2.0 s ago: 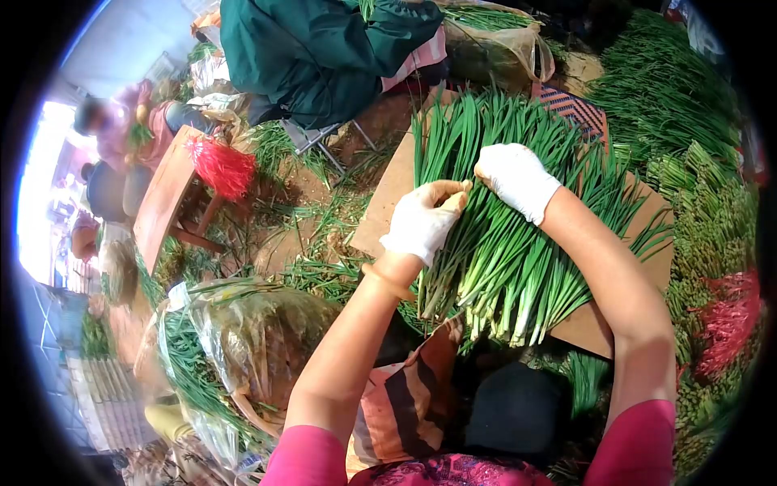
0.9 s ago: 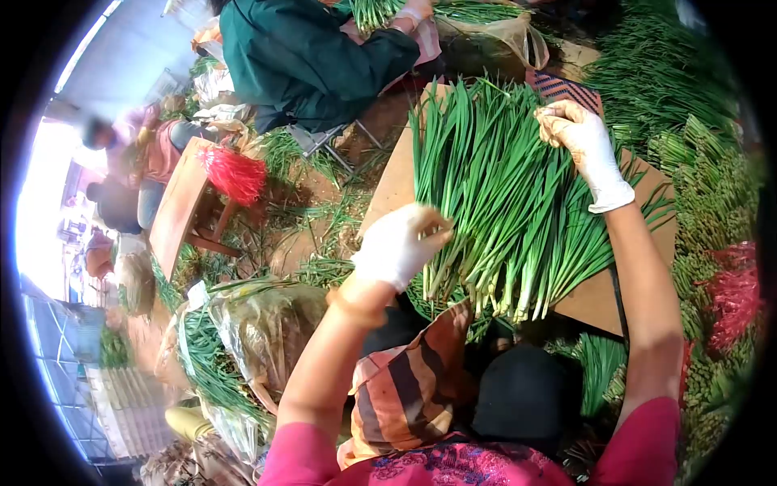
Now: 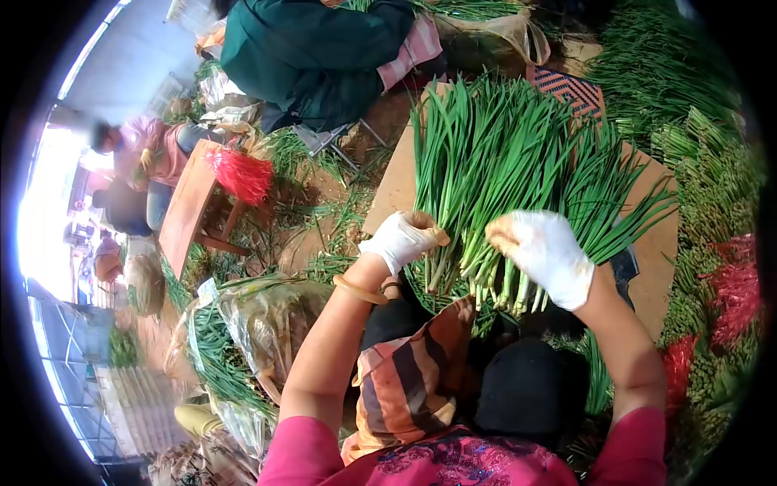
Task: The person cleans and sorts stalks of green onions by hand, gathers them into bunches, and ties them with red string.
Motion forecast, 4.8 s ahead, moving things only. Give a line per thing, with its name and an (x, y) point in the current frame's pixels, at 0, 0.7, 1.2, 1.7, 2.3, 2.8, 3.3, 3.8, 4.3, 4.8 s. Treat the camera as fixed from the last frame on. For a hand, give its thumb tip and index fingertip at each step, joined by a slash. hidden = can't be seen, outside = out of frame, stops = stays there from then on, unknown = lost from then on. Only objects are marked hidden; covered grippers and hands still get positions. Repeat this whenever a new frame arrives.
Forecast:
bunch of green onions: (510, 182) (510, 182) (510, 182) (510, 182) (510, 182) (510, 182) (510, 182) (517, 188) (506, 183) (534, 136)
orange striped cloth: (407, 383) (407, 383) (407, 383) (407, 383) (407, 383) (375, 391) (406, 378) stops
green onion leaf scraps: hidden hidden (470, 272) (415, 410) hidden hidden hidden hidden hidden hidden
left hand: (443, 235)/(438, 240) (449, 261)/(442, 260) (419, 239)/(416, 238) (391, 222)/(393, 215) (367, 348)/(355, 309) (319, 315)/(316, 306) (329, 395)/(324, 378) (428, 157)/(409, 150) (512, 151)/(484, 144) (548, 147)/(514, 84)
right hand: (495, 241)/(497, 234) (486, 193)/(488, 204) (517, 255)/(514, 254) (361, 369)/(346, 328) (431, 347)/(420, 298) (418, 397)/(410, 363) (495, 414)/(493, 397) (601, 234)/(592, 250) (522, 150)/(523, 155) (557, 121)/(541, 115)

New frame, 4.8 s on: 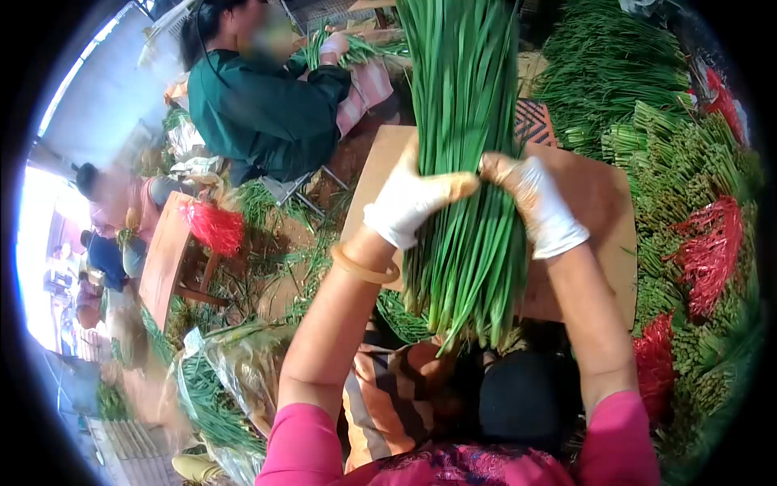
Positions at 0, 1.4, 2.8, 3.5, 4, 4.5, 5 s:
bunch of green onions: (467, 170) (482, 229) stops
red string: hidden hidden hidden hidden (655, 328) (562, 368) (513, 347)
left hand: (472, 182)/(445, 128) (409, 200)/(385, 176) (615, 364)/(624, 353) (702, 259)/(696, 263) (659, 327)/(650, 330) (515, 375)/(516, 377) (496, 348)/(495, 351)
right hand: (480, 157)/(471, 151) (536, 198)/(542, 185) (679, 467)/(682, 461) (641, 471)/(642, 467) (665, 422)/(698, 394) (611, 359)/(607, 354) (527, 310)/(532, 304)

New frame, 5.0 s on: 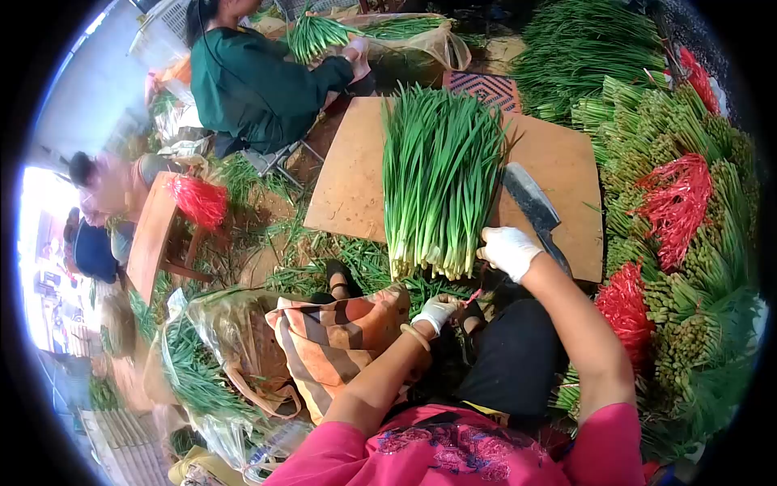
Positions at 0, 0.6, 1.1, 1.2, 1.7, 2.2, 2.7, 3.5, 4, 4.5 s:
red string: (476, 295) (493, 250) (499, 234) (500, 230) (507, 211) (506, 213) (505, 213) (507, 211) (502, 212) (487, 212)
single green onion stalk: hidden hidden hidden hidden hidden (457, 350) (451, 322) hidden hidden hidden
left hand: (461, 300)/(460, 304) (406, 273)/(407, 268) (375, 212)/(372, 212) (380, 208)/(376, 207) (380, 209)/(377, 209) (376, 213)/(374, 210) (377, 210)/(375, 209) (378, 213)/(375, 212) (378, 210)/(376, 213) (386, 189)/(385, 191)
right hand: (483, 253)/(489, 248) (500, 241)/(505, 235) (496, 217)/(501, 217) (503, 207)/(508, 207) (441, 268)/(443, 266) (430, 254)/(448, 249) (433, 352)/(432, 347) (438, 373)/(442, 372) (516, 210)/(514, 204) (495, 209)/(498, 206)

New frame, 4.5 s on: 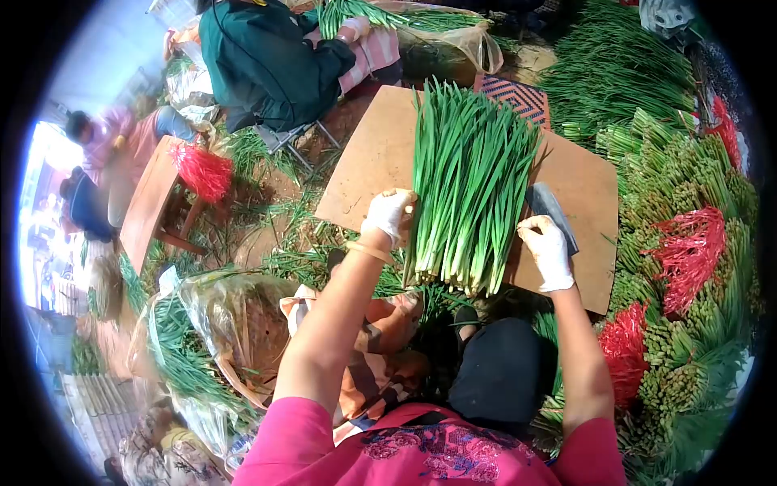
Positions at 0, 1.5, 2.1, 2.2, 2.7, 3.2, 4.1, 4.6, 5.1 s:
bunch of green onions: (469, 188) (448, 181) (451, 182) (451, 182) (453, 182) (455, 182) (448, 178) (450, 177) (462, 179)
red string: (515, 234) (404, 204) (408, 210) (410, 210) (409, 210) (419, 213) (410, 215) (449, 216) (456, 213)
left hand: (413, 194)/(413, 195) (399, 206)/(399, 202) (406, 213)/(406, 205) (410, 212)/(409, 203) (408, 216)/(406, 212) (416, 218)/(413, 208) (410, 218)/(406, 217) (422, 209)/(415, 216) (437, 202)/(432, 210)
right hand: (523, 232)/(526, 229) (411, 211)/(414, 206) (410, 210)/(414, 204) (411, 211)/(416, 205) (412, 212)/(417, 205) (423, 212)/(431, 209) (408, 210)/(424, 214) (465, 192)/(466, 191) (471, 252)/(474, 257)

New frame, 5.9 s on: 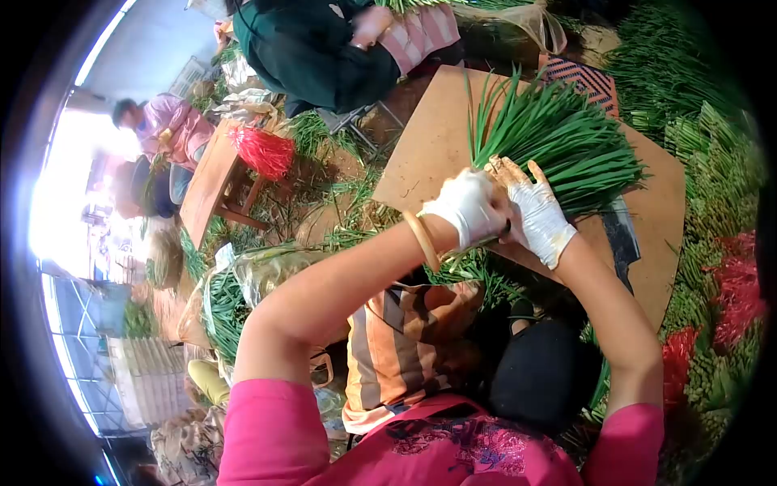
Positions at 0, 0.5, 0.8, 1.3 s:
bunch of green onions: (540, 158) (547, 169) (539, 197) (538, 201)
red string: (505, 236) (511, 244) (514, 249) (529, 257)
left hand: (500, 215)/(499, 211) (492, 204)/(495, 199) (464, 179)/(462, 164) (525, 216)/(503, 195)
right hand: (502, 235)/(490, 172) (489, 207)/(489, 210) (553, 267)/(546, 266) (574, 284)/(573, 263)

